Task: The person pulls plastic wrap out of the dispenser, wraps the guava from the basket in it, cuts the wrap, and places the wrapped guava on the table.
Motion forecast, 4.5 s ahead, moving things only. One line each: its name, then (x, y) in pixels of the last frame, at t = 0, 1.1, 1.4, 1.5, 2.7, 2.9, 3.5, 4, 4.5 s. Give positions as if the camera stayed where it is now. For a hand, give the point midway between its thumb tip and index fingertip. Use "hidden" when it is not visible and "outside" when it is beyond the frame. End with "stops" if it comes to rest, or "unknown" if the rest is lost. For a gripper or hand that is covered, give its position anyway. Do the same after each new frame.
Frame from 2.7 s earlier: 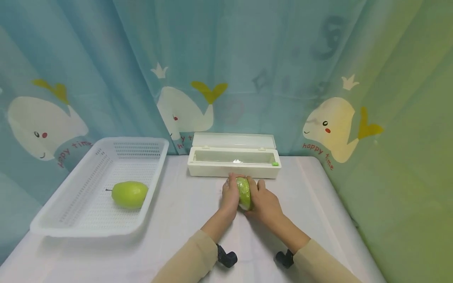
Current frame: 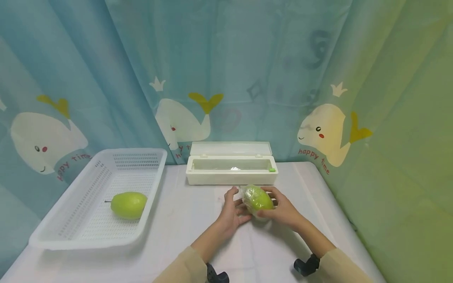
green guava in plastic wrap: (258, 200) (299, 193) (301, 193) (300, 193) (293, 193) stops
left hand: (237, 190) (285, 191) (288, 191) (287, 191) (268, 187) (248, 176) (216, 165) (217, 169) (213, 166)
right hand: (258, 201) (304, 193) (306, 193) (306, 193) (303, 189) (298, 180) (264, 163) (250, 167) (247, 167)

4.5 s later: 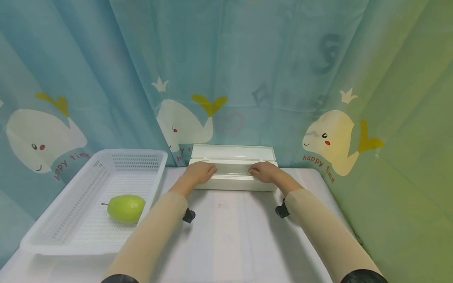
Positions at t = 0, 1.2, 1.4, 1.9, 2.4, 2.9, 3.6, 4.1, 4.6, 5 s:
left hand: (214, 170) (213, 175) (217, 173) (213, 174) (213, 172) (212, 171) (201, 169) (201, 166) (200, 160) (200, 158)
right hand: (249, 172) (249, 175) (248, 175) (251, 174) (255, 175) (258, 174) (263, 173) (263, 166) (264, 161) (265, 159)

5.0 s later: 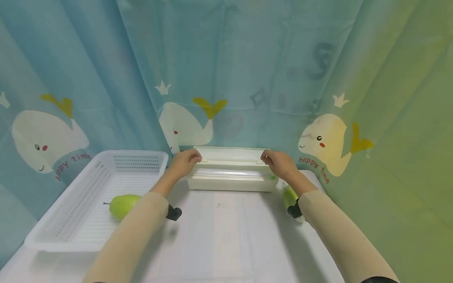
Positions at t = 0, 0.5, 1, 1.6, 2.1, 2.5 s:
clear plastic wrap sheet: (231, 164) (233, 161) (232, 159) (232, 158) (233, 156) (234, 155)
left hand: (200, 159) (200, 155) (199, 151) (198, 147) (197, 142) (197, 139)
right hand: (263, 159) (264, 156) (265, 151) (267, 148) (269, 145) (271, 142)

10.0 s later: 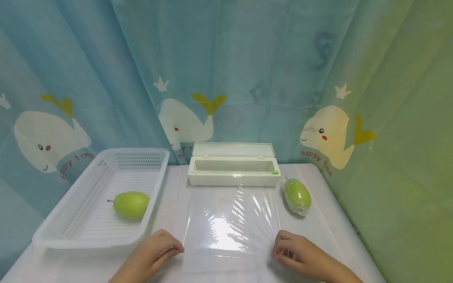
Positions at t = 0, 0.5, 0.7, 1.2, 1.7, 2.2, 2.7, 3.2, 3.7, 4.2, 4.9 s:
green guava with stem: (131, 204) (131, 204) (131, 204) (131, 204) (131, 204) (131, 204) (131, 204) (128, 205) (127, 206) (123, 208) (120, 198)
left hand: (180, 253) (184, 260) (184, 257) (185, 255) (159, 224) (132, 209) (122, 208) (123, 208) (120, 212) (120, 209) (109, 201)
right hand: (276, 261) (271, 260) (268, 257) (266, 253) (242, 225) (194, 209) (160, 207) (136, 208) (137, 214) (127, 210) (120, 200)

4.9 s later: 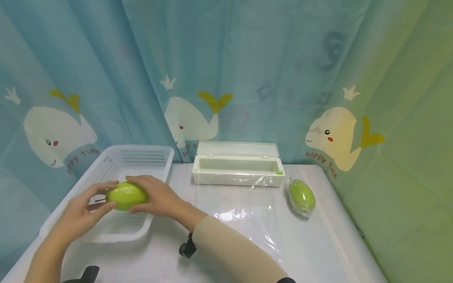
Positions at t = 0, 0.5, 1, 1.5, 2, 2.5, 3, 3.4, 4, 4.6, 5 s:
green guava with stem: (127, 196) (140, 194) (160, 194) (179, 195) (196, 201) (216, 206) (230, 206) (236, 210) (236, 215) (238, 216) (237, 219)
left hand: (114, 198) (130, 201) (148, 201) (170, 202) (186, 206) (207, 211) (222, 209) (228, 214) (227, 221) stops
right hand: (125, 196) (139, 195) (159, 196) (178, 198) (194, 204) (216, 210) (229, 209) (236, 214) (236, 220) stops

